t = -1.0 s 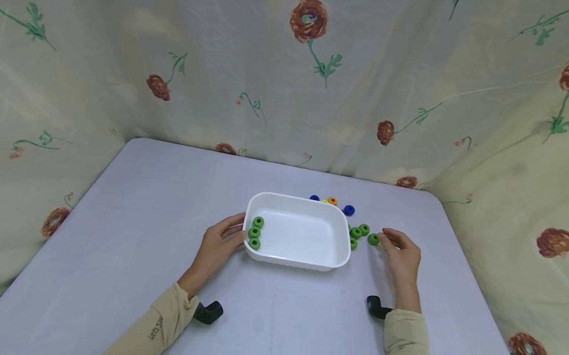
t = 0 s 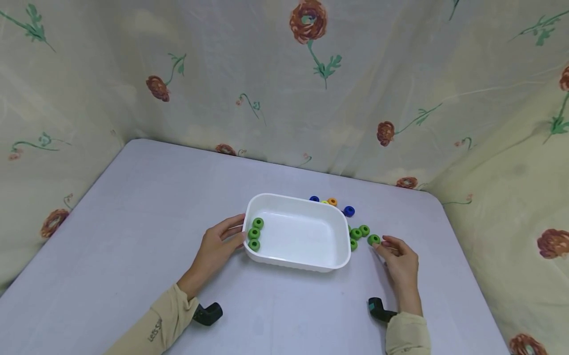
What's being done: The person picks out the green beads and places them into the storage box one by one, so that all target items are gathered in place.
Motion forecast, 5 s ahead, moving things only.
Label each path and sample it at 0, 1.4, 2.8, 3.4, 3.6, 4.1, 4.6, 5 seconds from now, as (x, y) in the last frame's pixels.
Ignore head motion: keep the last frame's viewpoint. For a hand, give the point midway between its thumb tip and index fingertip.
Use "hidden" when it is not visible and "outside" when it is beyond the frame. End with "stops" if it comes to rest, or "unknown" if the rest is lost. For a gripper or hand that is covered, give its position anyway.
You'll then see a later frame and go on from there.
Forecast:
green bead: (373, 241) (374, 239) (369, 221) (343, 211) (335, 209) (310, 209) (285, 212) (278, 214)
right hand: (379, 236) (375, 236) (371, 217) (348, 209) (340, 208) (314, 208) (292, 211) (284, 213)

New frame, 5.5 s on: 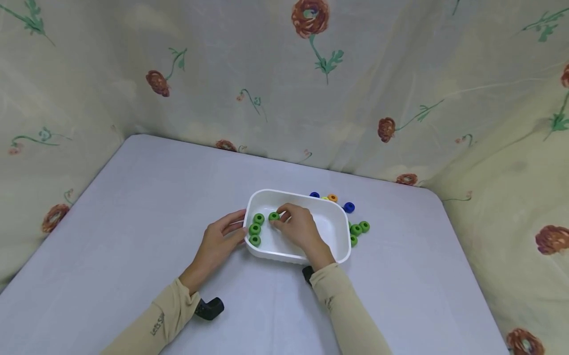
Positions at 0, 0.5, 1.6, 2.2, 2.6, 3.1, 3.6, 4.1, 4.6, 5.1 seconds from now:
green bead: (274, 217) (269, 214) (264, 210) stops
right hand: (281, 215) (280, 213) (277, 212) (297, 203) (324, 199) (365, 203) (374, 215) (370, 224) (366, 223) (365, 222)

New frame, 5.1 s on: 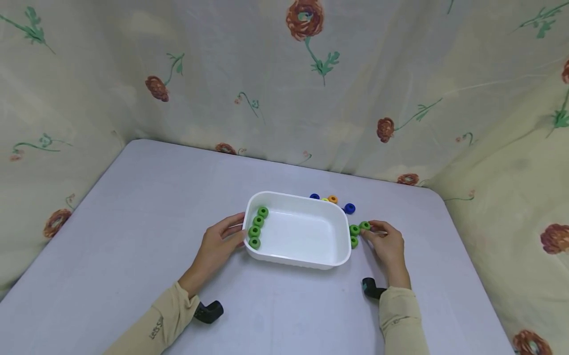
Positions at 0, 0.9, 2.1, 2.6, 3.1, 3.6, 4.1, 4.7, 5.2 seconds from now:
green bead: (365, 226) (369, 226) (362, 213) (345, 211) (314, 219) (285, 234) (274, 242) (265, 243) (264, 244)
right hand: (366, 224) (370, 222) (364, 211) (348, 209) (318, 219) (291, 233) (280, 241) (273, 239) (272, 240)

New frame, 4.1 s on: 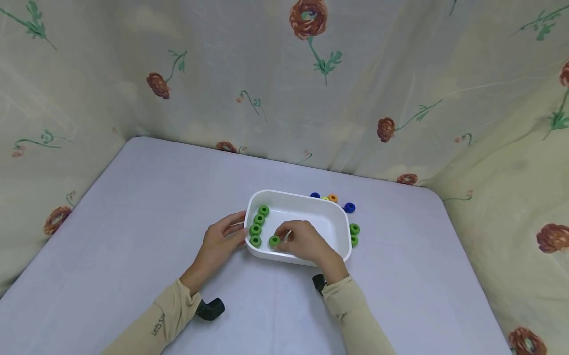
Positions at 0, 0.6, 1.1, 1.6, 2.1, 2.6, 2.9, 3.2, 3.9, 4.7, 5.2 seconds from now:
right hand: (280, 239) (274, 237) (273, 238) (282, 229) (305, 218) (330, 211) (342, 208) (350, 207) (360, 216) (360, 224) (360, 223)

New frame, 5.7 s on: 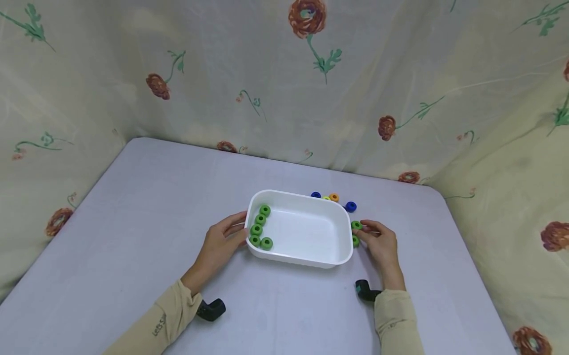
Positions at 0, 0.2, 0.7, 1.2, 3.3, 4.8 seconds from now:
green bead: (356, 226) (356, 226) (356, 225) (357, 226) (307, 218) (273, 232)
right hand: (359, 223) (358, 222) (358, 223) (359, 222) (312, 217) (284, 230)

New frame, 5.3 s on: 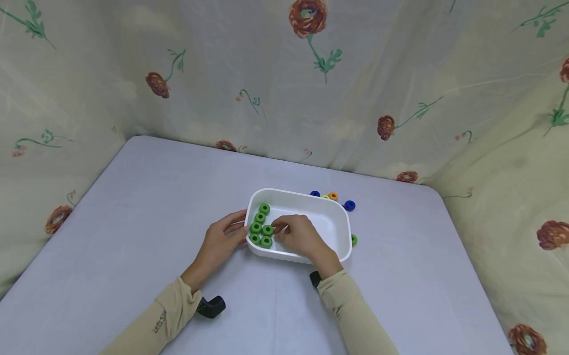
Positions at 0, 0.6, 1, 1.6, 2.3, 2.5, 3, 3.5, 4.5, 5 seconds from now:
green bead: (354, 240) (354, 240) (354, 240) (354, 240) (354, 240) (354, 240) (354, 239) (355, 237) (356, 235) (362, 227)
right hand: (281, 227) (283, 225) (303, 216) (350, 209) (361, 224) (360, 226) (355, 232) (353, 234) (356, 231) (361, 223)

